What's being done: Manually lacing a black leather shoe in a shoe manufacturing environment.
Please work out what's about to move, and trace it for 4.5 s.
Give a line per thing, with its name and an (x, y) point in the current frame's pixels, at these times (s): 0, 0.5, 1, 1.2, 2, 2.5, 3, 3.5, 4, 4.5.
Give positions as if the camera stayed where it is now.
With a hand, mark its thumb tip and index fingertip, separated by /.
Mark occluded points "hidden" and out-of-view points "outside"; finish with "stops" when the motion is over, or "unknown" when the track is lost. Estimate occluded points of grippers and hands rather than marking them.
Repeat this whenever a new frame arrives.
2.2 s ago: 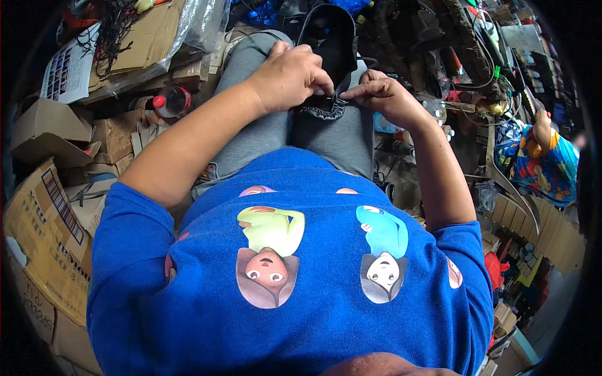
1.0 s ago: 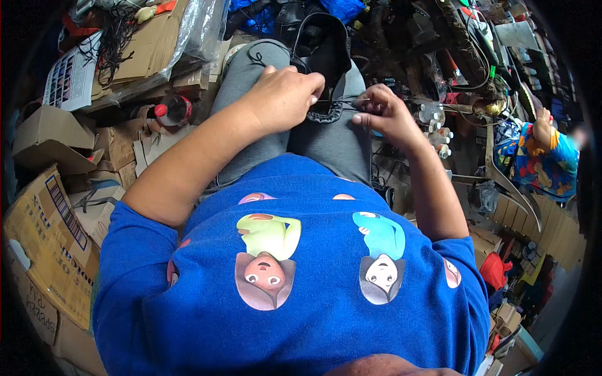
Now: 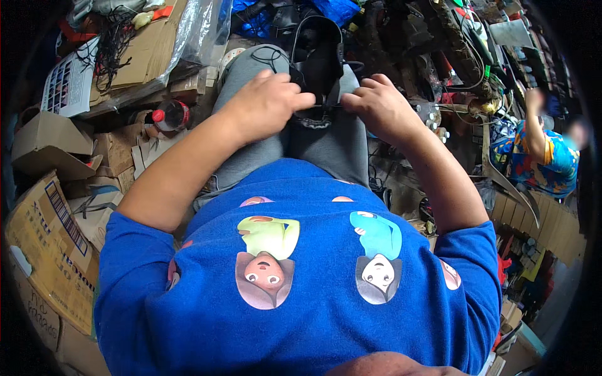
black lacing cord with needles: (327, 106) (343, 90) (313, 100) (316, 102) (336, 106) (333, 109) (332, 98) (343, 110) (341, 108) (329, 99)
left hand: (287, 106)/(296, 103) (345, 135)/(339, 133) (100, 97)/(96, 94) (213, 78)/(217, 55) (323, 105)/(322, 93) (315, 103)/(332, 102) (314, 101)/(329, 95) (306, 101)/(310, 81) (285, 31)/(281, 67) (275, 79)/(273, 65)
right hand: (360, 109)/(350, 106) (360, 74)/(348, 81) (439, 146)/(443, 143) (411, 132)/(409, 124) (350, 109)/(342, 102) (352, 123)/(339, 113) (344, 111)/(341, 109) (366, 109)/(363, 112) (369, 126)/(375, 128) (422, 121)/(423, 107)

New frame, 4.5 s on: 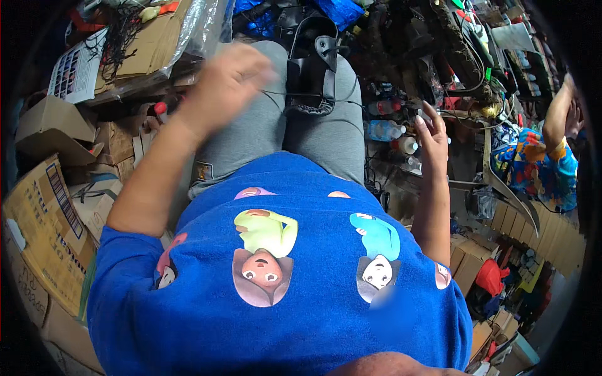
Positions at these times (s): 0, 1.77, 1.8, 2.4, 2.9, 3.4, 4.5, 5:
black lacing cord with needles: (322, 97) (316, 93) (318, 92) (343, 92) (329, 97) (330, 96) (331, 90) (334, 90)
left hand: (267, 76)/(267, 63) (313, 81)/(305, 60) (313, 82)/(306, 61) (320, 81)/(320, 57) (321, 77)/(314, 66) (326, 79)/(334, 76) (327, 81)/(338, 78) (315, 87)/(336, 75)
right hand: (416, 120)/(418, 107) (319, 102)/(326, 100) (320, 102)/(326, 100) (358, 121)/(369, 127) (350, 107)/(339, 92) (354, 104)/(344, 94) (352, 99)/(339, 89) (349, 96)/(339, 90)

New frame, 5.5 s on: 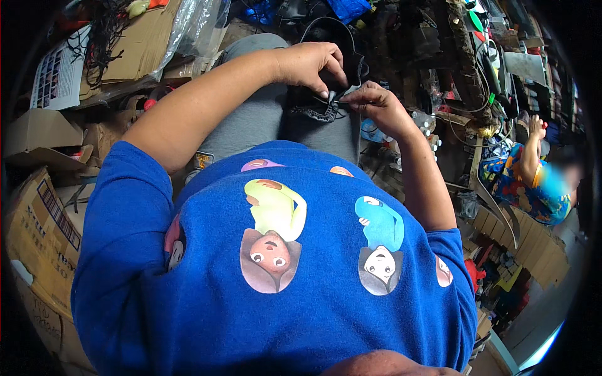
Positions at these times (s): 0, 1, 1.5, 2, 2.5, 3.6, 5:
black lacing cord with needles: (336, 100) (318, 104) (325, 104) (324, 104) (328, 103) stops
left hand: (319, 96)/(342, 84) (282, 100)/(299, 97) (294, 100)/(312, 97) (296, 101)/(310, 99) (307, 96)/(316, 96) (298, 100)/(299, 96) (304, 102)/(310, 100)
right hand: (352, 110)/(342, 101) (345, 124)/(334, 110) (353, 113)/(337, 104) (350, 112)/(337, 104) (347, 114)/(334, 104) (345, 105)/(350, 103) (350, 104)/(349, 100)

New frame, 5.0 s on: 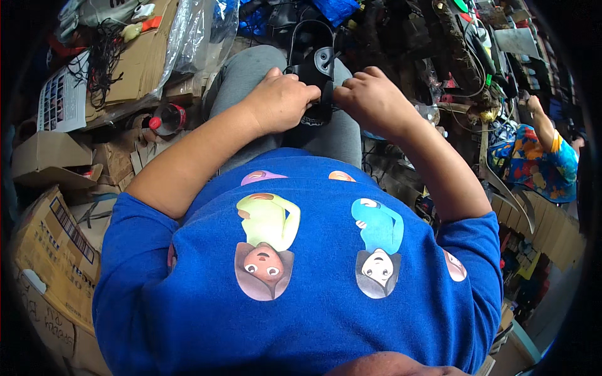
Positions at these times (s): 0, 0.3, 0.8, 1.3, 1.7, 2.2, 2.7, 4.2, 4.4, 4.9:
black lacing cord with needles: (327, 102) (321, 102) (329, 105) (310, 104) (310, 102) (333, 102) (329, 107) (324, 112) (315, 105) (315, 103)
left hand: (303, 105)/(309, 103) (270, 105)/(278, 101) (316, 137)/(311, 132) (144, 120)/(138, 120) (203, 117)/(212, 95) (322, 97)/(326, 76) (312, 103)/(326, 100) (300, 100)/(311, 79) (248, 119)/(249, 108) (230, 32)/(220, 59)
right hand: (348, 102)/(346, 99) (362, 102)/(355, 99) (346, 98)/(344, 100) (431, 142)/(437, 140) (406, 131)/(404, 124) (344, 104)/(341, 98) (340, 117)/(333, 108) (342, 109)/(347, 109) (446, 108)/(425, 98) (367, 137)/(374, 143)

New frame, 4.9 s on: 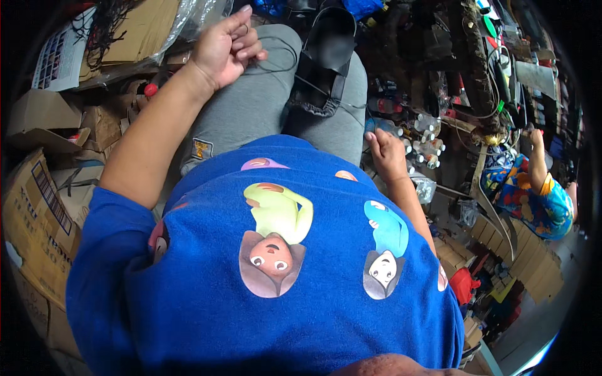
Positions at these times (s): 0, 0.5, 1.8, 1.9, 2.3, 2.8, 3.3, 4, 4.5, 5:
black leather shoe: (325, 63) (325, 62) (326, 64) (324, 64) (328, 69) (331, 69) (329, 69) (338, 67) stops
black lacing cord with needles: (320, 91) (341, 96) (347, 110) (351, 110) (341, 103) (338, 104) (337, 104) (347, 100) stops
left hand: (243, 4)/(227, 30) (319, 72)/(322, 42) (335, 84)/(336, 58) (334, 82)/(335, 59) (334, 86)/(342, 76) (328, 89)/(341, 90) (331, 84)/(342, 85) (350, 81)/(359, 81) stops
right hand: (366, 134)/(373, 141) (365, 93)/(366, 89) (354, 126)/(361, 127) (364, 134)/(368, 135) (352, 116)/(348, 104) (351, 114)/(347, 105) (351, 112)/(348, 103) (362, 109)/(360, 103) (360, 108)/(358, 102) (360, 105)/(359, 96)

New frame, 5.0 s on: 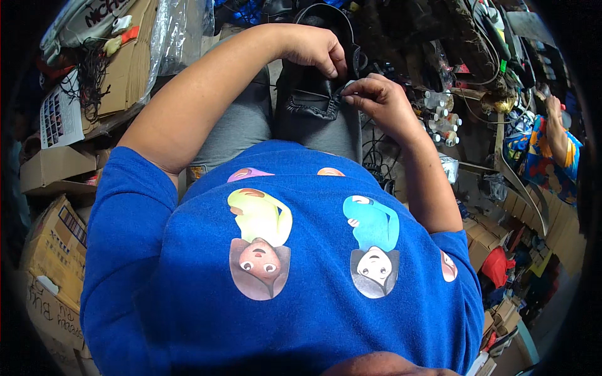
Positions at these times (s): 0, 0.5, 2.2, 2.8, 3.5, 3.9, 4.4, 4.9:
left hand: (332, 78)/(341, 77) (329, 85)/(335, 77) (323, 90)/(333, 81) (326, 92)/(335, 86) (322, 94)/(330, 77) (332, 93)/(328, 81) (326, 89)/(338, 88) (326, 88)/(339, 89)
right hand: (349, 100)/(347, 91) (350, 107)/(343, 96) (349, 111)/(341, 100) (351, 104)/(341, 97) (354, 98)/(343, 93) (358, 105)/(346, 95) (359, 103)/(348, 95) (363, 100)/(351, 94)

